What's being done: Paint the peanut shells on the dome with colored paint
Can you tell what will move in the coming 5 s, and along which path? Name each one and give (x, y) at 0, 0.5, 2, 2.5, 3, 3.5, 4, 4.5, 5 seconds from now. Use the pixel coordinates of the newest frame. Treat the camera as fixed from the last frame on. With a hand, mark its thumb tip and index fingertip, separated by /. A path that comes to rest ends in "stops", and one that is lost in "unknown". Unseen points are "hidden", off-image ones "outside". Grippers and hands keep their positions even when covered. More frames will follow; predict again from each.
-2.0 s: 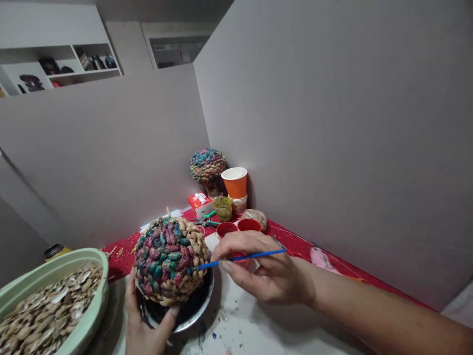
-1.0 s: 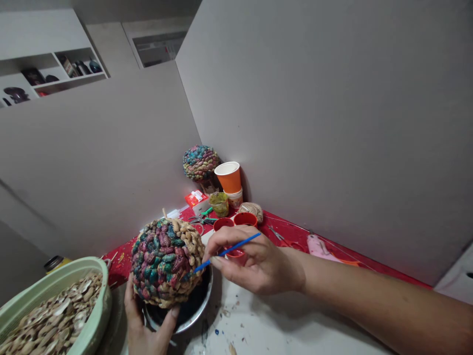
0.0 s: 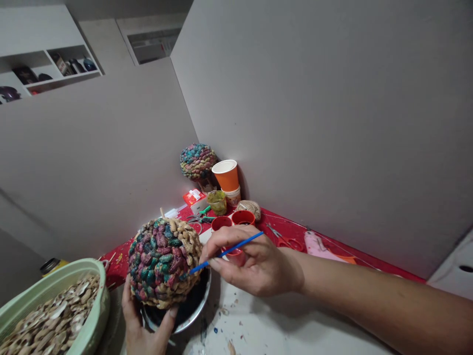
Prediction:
blue paintbrush: (222, 254) (222, 249) (228, 243) (227, 237) (232, 243) (233, 248) (233, 255) (227, 249) (224, 238)
right hand: (212, 261)/(205, 264) (212, 256)/(206, 258) (213, 250)/(207, 251) (214, 245)/(207, 245) (215, 248)/(208, 250) (218, 251)/(208, 258) (219, 257)/(207, 263) (217, 251)/(209, 255) (214, 243)/(207, 245)

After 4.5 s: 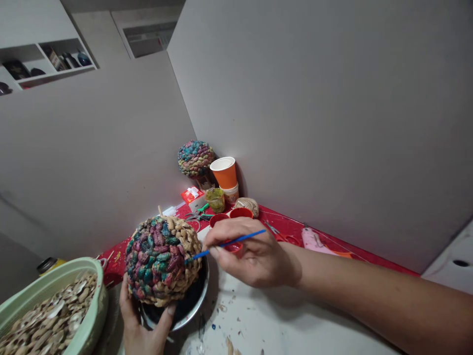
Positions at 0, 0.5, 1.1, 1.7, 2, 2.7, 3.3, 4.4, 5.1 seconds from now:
blue paintbrush: (225, 246) (222, 235) (223, 240) (219, 252) (223, 242) (218, 248) (250, 225) (257, 199) (248, 210)
right hand: (215, 248)/(207, 252) (212, 240)/(205, 242) (211, 243)/(205, 247) (205, 257)/(199, 255) (209, 250)/(202, 249) (206, 253)/(199, 253) (225, 228)/(226, 233) (248, 198)/(248, 204) (239, 211)/(240, 205)

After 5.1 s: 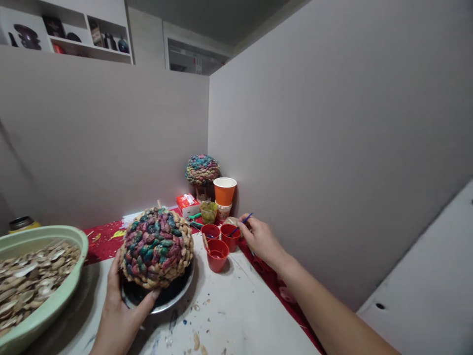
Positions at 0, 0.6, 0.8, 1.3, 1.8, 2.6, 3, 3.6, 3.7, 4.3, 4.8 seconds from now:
blue paintbrush: (240, 225) (241, 225) (246, 221) (255, 215) (247, 223) (207, 307) (213, 308) (220, 320) (211, 322) (217, 321) (200, 320)
right hand: (233, 224)/(234, 219) (236, 220)/(238, 226) (240, 215)/(243, 222) (250, 208)/(251, 205) (248, 217)/(253, 223) (200, 296)/(196, 311) (206, 296)/(202, 318) (208, 305)/(205, 328) (203, 310)/(199, 329) (208, 307)/(203, 331) (195, 311)/(182, 321)

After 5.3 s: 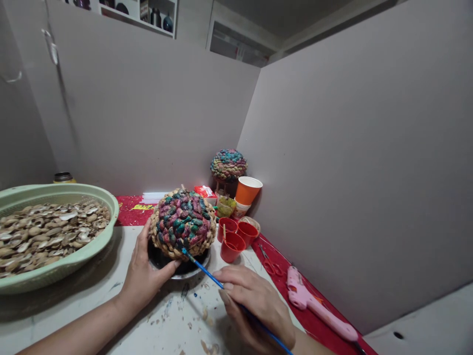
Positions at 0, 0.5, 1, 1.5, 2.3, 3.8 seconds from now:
blue paintbrush: (236, 300) (232, 302) (228, 296) (242, 279) (252, 291) (234, 299)
right hand: (228, 290)/(221, 297) (226, 291)/(217, 299) (222, 288)/(214, 294) (235, 277)/(234, 283) (242, 284)/(238, 292) (226, 295)/(215, 293)

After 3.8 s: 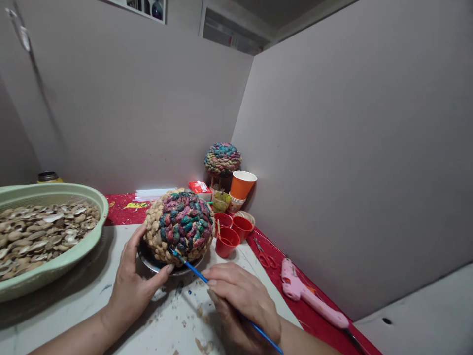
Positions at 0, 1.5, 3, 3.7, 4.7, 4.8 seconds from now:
blue paintbrush: (225, 299) (230, 301) (228, 311) (231, 295) (230, 296) (234, 297)
right hand: (217, 295)/(204, 294) (219, 292)/(205, 291) (217, 302)/(201, 298) (221, 286)/(210, 292) stops

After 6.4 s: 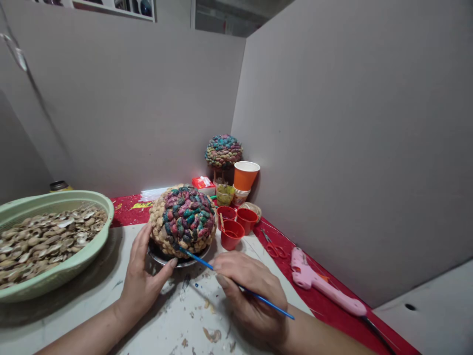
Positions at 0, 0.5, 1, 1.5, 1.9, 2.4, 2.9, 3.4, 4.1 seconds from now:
blue paintbrush: (235, 282) (237, 281) (244, 281) (242, 277) (241, 281) (245, 283) (242, 281) (298, 198) (254, 209)
left hand: (169, 256)/(150, 224) (169, 255)/(150, 224) (168, 255)/(150, 225) (164, 253)/(149, 224) (164, 252)/(150, 224) stops
right hand: (223, 276)/(212, 281) (224, 272)/(215, 281) (227, 271)/(218, 279) (230, 268)/(217, 268) (228, 271)/(215, 269) (232, 274)/(219, 277) (231, 272)/(220, 276) (287, 190)/(283, 200) (245, 209)/(247, 204)

